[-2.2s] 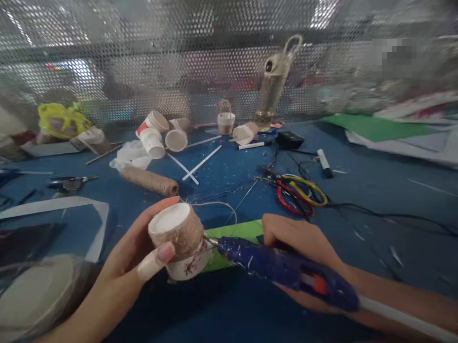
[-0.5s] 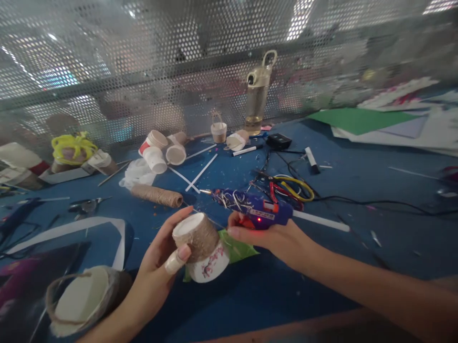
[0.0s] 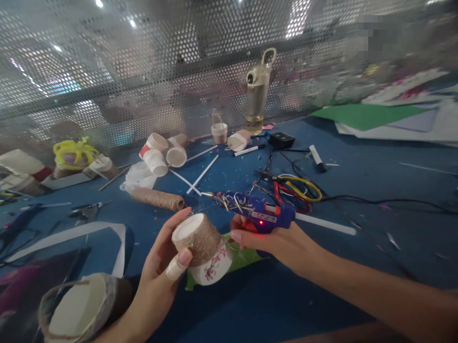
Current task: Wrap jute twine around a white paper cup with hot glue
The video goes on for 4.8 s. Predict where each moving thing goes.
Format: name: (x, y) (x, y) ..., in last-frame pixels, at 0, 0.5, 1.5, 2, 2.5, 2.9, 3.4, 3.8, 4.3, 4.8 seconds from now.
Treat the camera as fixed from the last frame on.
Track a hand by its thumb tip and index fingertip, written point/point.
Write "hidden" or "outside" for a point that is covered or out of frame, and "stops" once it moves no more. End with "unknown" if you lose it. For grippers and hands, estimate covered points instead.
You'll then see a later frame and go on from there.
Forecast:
twine-wrapped white paper cup: (202, 249) (206, 257) (208, 257) (210, 261) (206, 253) (190, 240) (190, 239) (192, 242) stops
blue hot glue gun: (256, 211) (260, 219) (268, 211) (259, 218) (261, 218) (268, 233) (279, 249) (283, 261) (283, 262) (283, 267)
left hand: (186, 240)/(185, 212) (189, 256)/(188, 219) (197, 252)/(197, 233) (199, 266)/(197, 237) (189, 240)/(198, 220) (177, 231)/(178, 211) (171, 228)/(177, 206) (176, 232)/(179, 209) stops
right hand: (228, 232)/(237, 233) (227, 241)/(236, 231) (232, 227)/(241, 231) (229, 236)/(242, 227) (230, 230)/(239, 230) (236, 238)/(244, 237) (254, 251)/(271, 255) (261, 262)/(279, 257) (267, 259)/(281, 257) (271, 264)/(281, 261)

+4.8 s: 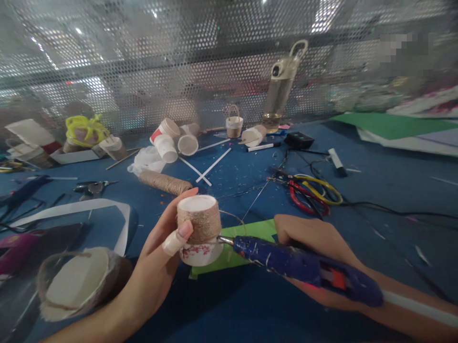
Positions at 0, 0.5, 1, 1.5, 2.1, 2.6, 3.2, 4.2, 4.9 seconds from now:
twine-wrapped white paper cup: (200, 230) (201, 229) (199, 230) (198, 233) (199, 232) (198, 232) (203, 230) (207, 229) (208, 237)
blue hot glue gun: (301, 267) (299, 270) (298, 257) (299, 263) (299, 265) (300, 263) (275, 233) (260, 207) (259, 212)
left hand: (187, 215)/(192, 192) (187, 214)/(195, 192) (176, 214)/(190, 194) (176, 215)/(189, 195) (177, 215)/(191, 198) (177, 213)/(190, 196) (186, 210)/(199, 195) (187, 213)/(197, 196) (185, 222)/(199, 202)
right hand: (285, 263)/(300, 260) (288, 265)/(297, 260) (276, 252)/(298, 253) (279, 257)/(298, 257) (280, 261)/(300, 258) (281, 257)/(303, 258) (238, 256)/(247, 227) (231, 224)/(238, 219) (230, 235)/(243, 217)

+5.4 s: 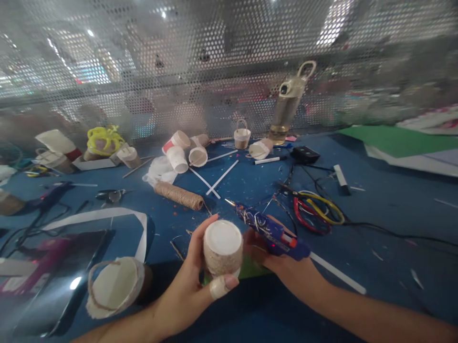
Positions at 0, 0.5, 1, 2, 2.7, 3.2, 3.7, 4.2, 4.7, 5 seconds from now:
twine-wrapped white paper cup: (223, 252) (226, 256) (216, 241) (208, 247) (210, 246) (208, 244) (211, 243) (209, 244) (214, 244) (221, 250)
blue hot glue gun: (272, 232) (277, 237) (289, 241) (294, 279) (294, 288) (292, 281) (292, 284) (291, 279) (307, 264) (289, 267)
left hand: (229, 275)/(212, 218) (228, 281)/(215, 223) (200, 232)/(203, 207) (196, 232)/(203, 213) (198, 232)/(205, 216) (195, 231)/(206, 214) (199, 229)/(208, 217) (194, 227)/(204, 219) (201, 222)/(213, 219) (206, 225)/(217, 215)
right hand: (246, 245)/(258, 237) (246, 246)/(254, 242) (256, 247)/(259, 240) (276, 281)/(292, 275) (284, 276)/(294, 272) (289, 283)/(293, 270) (295, 290)/(293, 272) (286, 280)/(292, 272) (274, 261)/(285, 262) (259, 268)/(270, 258)

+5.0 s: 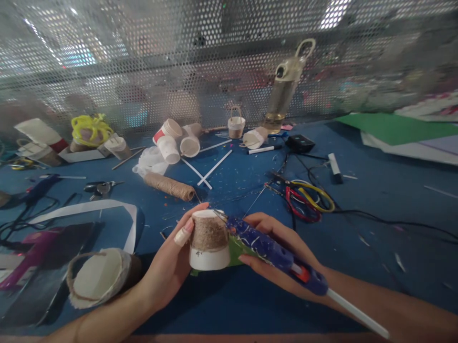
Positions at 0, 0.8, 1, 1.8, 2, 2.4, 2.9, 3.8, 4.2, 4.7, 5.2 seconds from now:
twine-wrapped white paper cup: (210, 239) (233, 282) (237, 298) (200, 229) (201, 229) (209, 235) (215, 241) (204, 238) (209, 239) (206, 238) (203, 234)
blue hot glue gun: (276, 254) (271, 227) (260, 235) (298, 234) (300, 233) (294, 221) (289, 222) (273, 225) (312, 232) (291, 260) (290, 278)
left hand: (194, 215)/(207, 205) (215, 283)/(227, 241) (215, 302)/(234, 253) (181, 216)/(185, 201) (184, 217)/(188, 203) (191, 218)/(198, 204) (194, 221)/(205, 208) (191, 221)/(202, 208) (193, 225)/(206, 209) (185, 214)/(205, 205) (184, 214)/(199, 202)
right hand: (246, 256)/(256, 246) (241, 247)/(237, 224) (240, 266)/(239, 239) (256, 250)/(268, 244) (258, 243)/(269, 242) (256, 227)/(259, 238) (252, 228)/(258, 234) (245, 237)/(256, 231) (268, 231)/(278, 232) (265, 258)/(277, 261) (269, 276)/(280, 269)

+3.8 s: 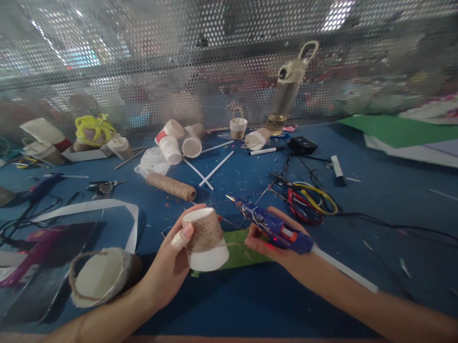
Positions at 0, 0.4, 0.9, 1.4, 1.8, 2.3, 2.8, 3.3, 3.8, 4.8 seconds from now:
twine-wrapped white paper cup: (205, 239) (210, 240) (207, 239) (204, 235) stops
blue hot glue gun: (275, 227) (314, 234) (293, 263) (291, 281) (287, 279) (286, 279) (283, 277) (283, 274) (281, 272) (281, 279)
left hand: (192, 221)/(203, 209) (195, 226)/(207, 210) (186, 215)/(206, 206) (186, 215)/(200, 203) (190, 217)/(197, 201) (189, 217)/(199, 203) (190, 218)/(196, 203) (186, 217)/(195, 199) (183, 216)/(196, 203) (189, 220)/(202, 210)
right hand: (246, 239)/(257, 233) (270, 233)/(280, 234) (267, 260)/(279, 264) (271, 278)/(282, 272) (279, 280)/(282, 270) (280, 278)/(284, 270) (281, 282)/(282, 268) (277, 276)/(282, 267) (270, 270)/(281, 266) (276, 277)/(284, 269)

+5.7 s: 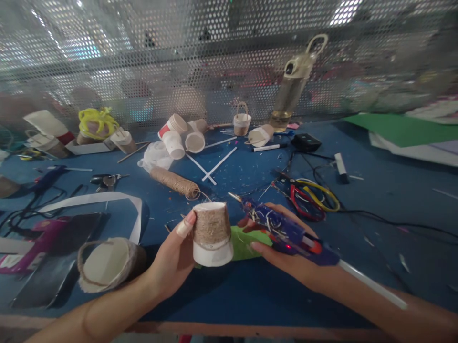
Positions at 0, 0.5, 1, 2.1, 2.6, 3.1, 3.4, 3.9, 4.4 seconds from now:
twine-wrapped white paper cup: (213, 233) (233, 270) (209, 235) (197, 218) (204, 225) (209, 231) (213, 236) (217, 242) (223, 253)
blue hot glue gun: (286, 232) (275, 224) (290, 224) (301, 241) (312, 223) (304, 216) (302, 216) (293, 221) (289, 227)
left hand: (194, 208)/(215, 209) (218, 248)/(239, 230) (189, 213)/(210, 209) (189, 207)/(195, 195) (193, 209)/(203, 201) (195, 212)/(210, 207) (197, 215)/(215, 210) (198, 221)/(218, 217) (204, 233)/(226, 224)
right hand: (252, 243)/(254, 221) (248, 241)/(236, 221) (261, 234)/(258, 230) (261, 250)/(271, 238) (266, 234)/(276, 227) (262, 230)/(272, 227) (260, 231)/(271, 226) (258, 235)/(268, 227) (255, 243)/(268, 232)

